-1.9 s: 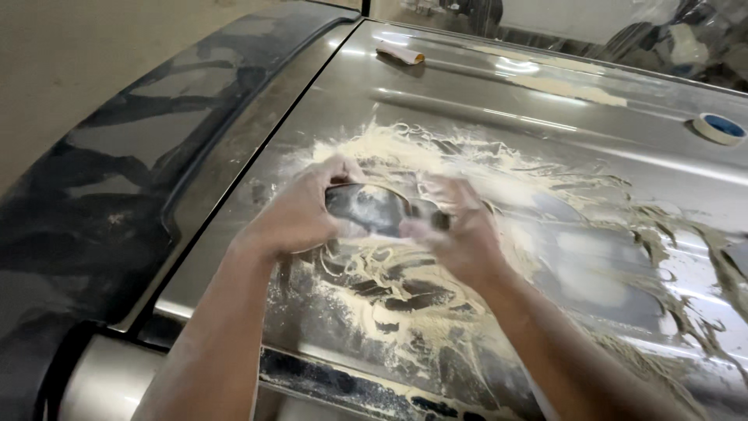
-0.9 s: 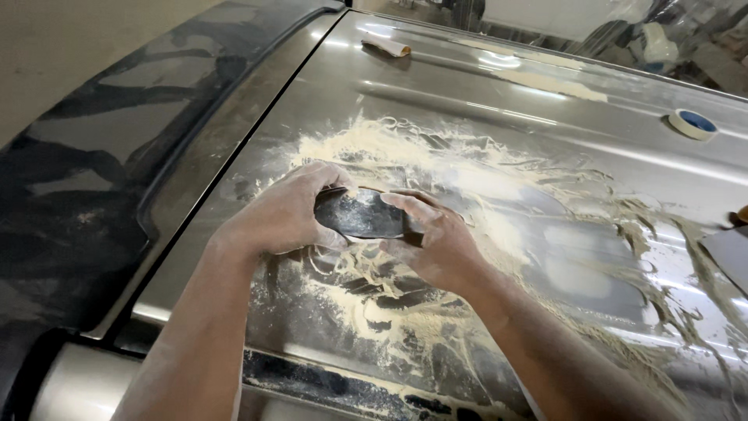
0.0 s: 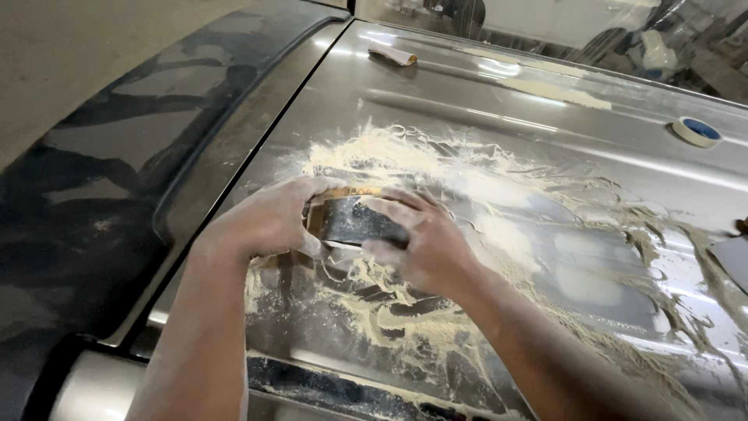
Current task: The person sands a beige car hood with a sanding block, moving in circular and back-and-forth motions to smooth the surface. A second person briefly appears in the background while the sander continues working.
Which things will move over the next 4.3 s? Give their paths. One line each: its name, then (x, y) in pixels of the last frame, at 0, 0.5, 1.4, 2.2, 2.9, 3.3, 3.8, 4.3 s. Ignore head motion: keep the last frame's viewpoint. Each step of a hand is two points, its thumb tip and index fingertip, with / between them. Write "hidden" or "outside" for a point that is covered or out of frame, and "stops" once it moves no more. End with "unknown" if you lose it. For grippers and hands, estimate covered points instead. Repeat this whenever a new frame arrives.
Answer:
black sanding block with sandpaper: (369, 222) (355, 216) (353, 211) (368, 195) (389, 218) (383, 201) (387, 203) (386, 192)
left hand: (318, 257)/(334, 186) (311, 258)/(324, 187) (317, 248)/(333, 180) (298, 218)/(312, 165) (305, 179)/(286, 151) (302, 178)/(285, 149) (312, 173)/(289, 142) (318, 175)/(297, 145)
right hand: (369, 243)/(371, 203) (346, 237)/(350, 199) (338, 242)/(345, 198) (352, 229)/(348, 183) (352, 236)/(354, 216) (354, 220)/(359, 198) (355, 216)/(359, 198) (353, 211)/(358, 188)

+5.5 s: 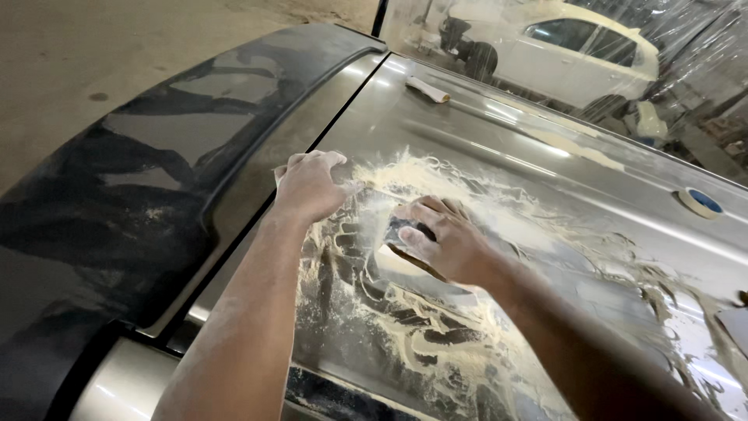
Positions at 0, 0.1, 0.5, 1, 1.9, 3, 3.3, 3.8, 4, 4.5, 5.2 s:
black sanding block with sandpaper: (423, 240) (422, 241) (429, 237) (423, 239) (434, 259) (429, 208) (423, 218) (412, 253) (408, 216) (412, 227) (433, 292)
right hand: (396, 241)/(398, 215) (396, 266)/(398, 215) (398, 243)/(396, 221) (391, 240)/(395, 226) (398, 256)/(399, 252) (395, 204)/(401, 204) (390, 213)/(397, 217) (380, 249)/(388, 260) (372, 213)/(378, 207) (376, 220)/(384, 211) (384, 267)/(387, 268)

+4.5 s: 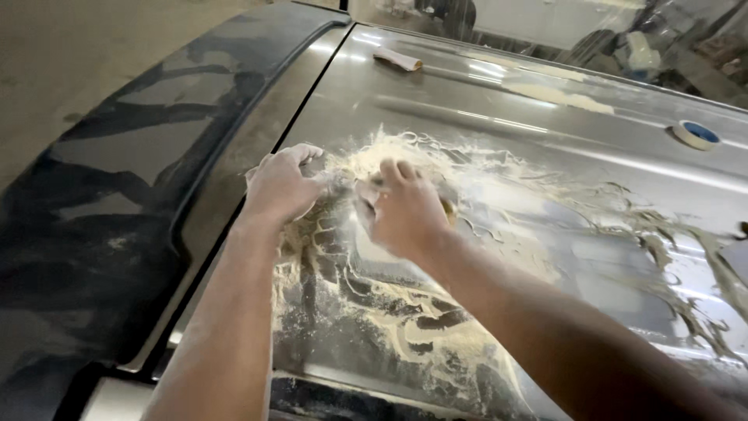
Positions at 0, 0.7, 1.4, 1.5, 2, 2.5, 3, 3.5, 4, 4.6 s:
black sanding block with sandpaper: (395, 206) (422, 271) (403, 218) (391, 199) (390, 197) (406, 187) (422, 184) (426, 175) (413, 180) (398, 197)
left hand: (339, 178)/(316, 153) (341, 172)/(317, 152) (346, 179)/(320, 156) (342, 178)/(320, 155) (343, 177)/(324, 152) (351, 179)/(327, 159) (351, 175)/(327, 155) (350, 178)/(327, 156) (354, 179)/(333, 159) (345, 181)/(329, 158)
right hand: (355, 205)/(364, 194) (368, 253)/(373, 253) (366, 216)/(375, 219) (351, 197)/(363, 190) (349, 193)/(357, 181) (374, 179)/(377, 175) (395, 177)/(397, 172) (396, 167)/(401, 165) (381, 174)/(388, 171) (360, 187)/(375, 184)

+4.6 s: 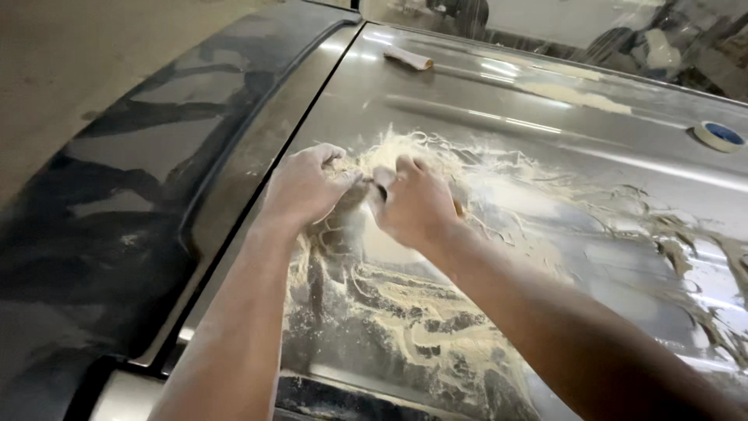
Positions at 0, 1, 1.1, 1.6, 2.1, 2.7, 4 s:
black sanding block with sandpaper: (408, 196) (407, 252) stops
right hand: (370, 186)/(385, 183) (371, 246)/(380, 241) (371, 246)/(380, 239) (369, 246)/(376, 236) (370, 247)/(378, 237) (368, 251)/(377, 241) (364, 248)/(373, 233)

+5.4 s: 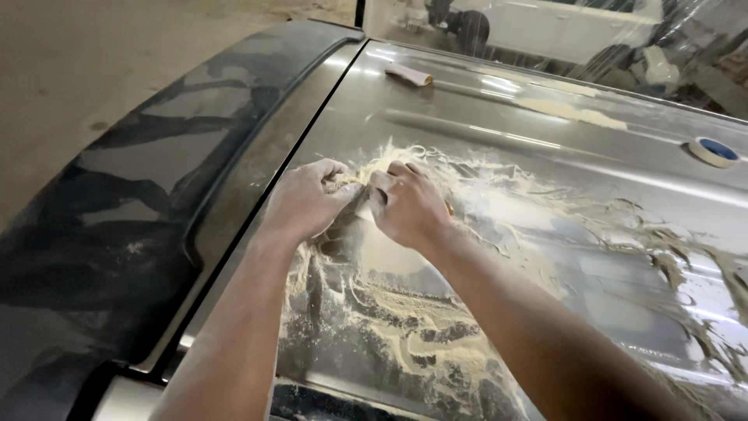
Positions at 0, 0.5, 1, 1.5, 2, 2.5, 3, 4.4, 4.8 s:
right hand: (373, 190)/(371, 185) (378, 187)/(380, 183) (377, 190)/(379, 183) (374, 190)/(378, 183) (377, 190)/(379, 181) (377, 187)/(383, 170) (377, 189)/(382, 178) (363, 201)/(379, 182) (362, 217)/(380, 189)

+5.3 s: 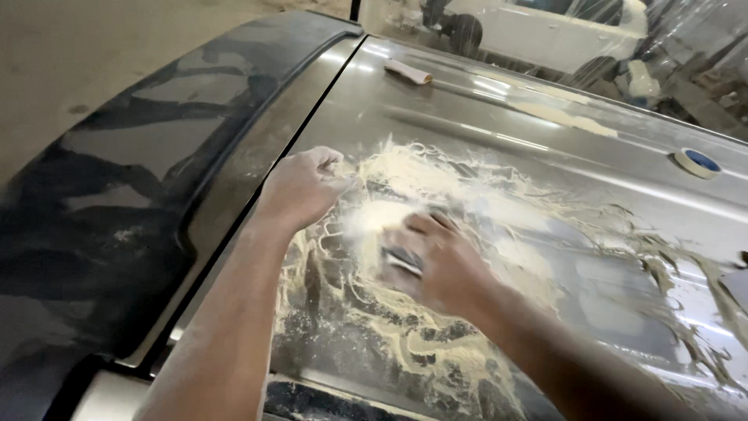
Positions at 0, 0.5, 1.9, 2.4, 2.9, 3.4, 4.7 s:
black sanding block with sandpaper: (421, 255) (410, 201) (390, 198) (376, 186) (402, 239) (391, 236) (390, 234)
left hand: (353, 183)/(335, 164) (357, 182)/(344, 165) (349, 174)/(335, 161) (316, 190)/(303, 171) (275, 194)/(238, 177) (286, 194)/(250, 177) (291, 193)/(258, 174)
right hand: (383, 275)/(389, 247) (373, 191)/(380, 186) (355, 194)/(361, 184) (346, 175)/(342, 170) (370, 239)/(369, 238) (359, 243)/(359, 236) (358, 232)/(357, 222)

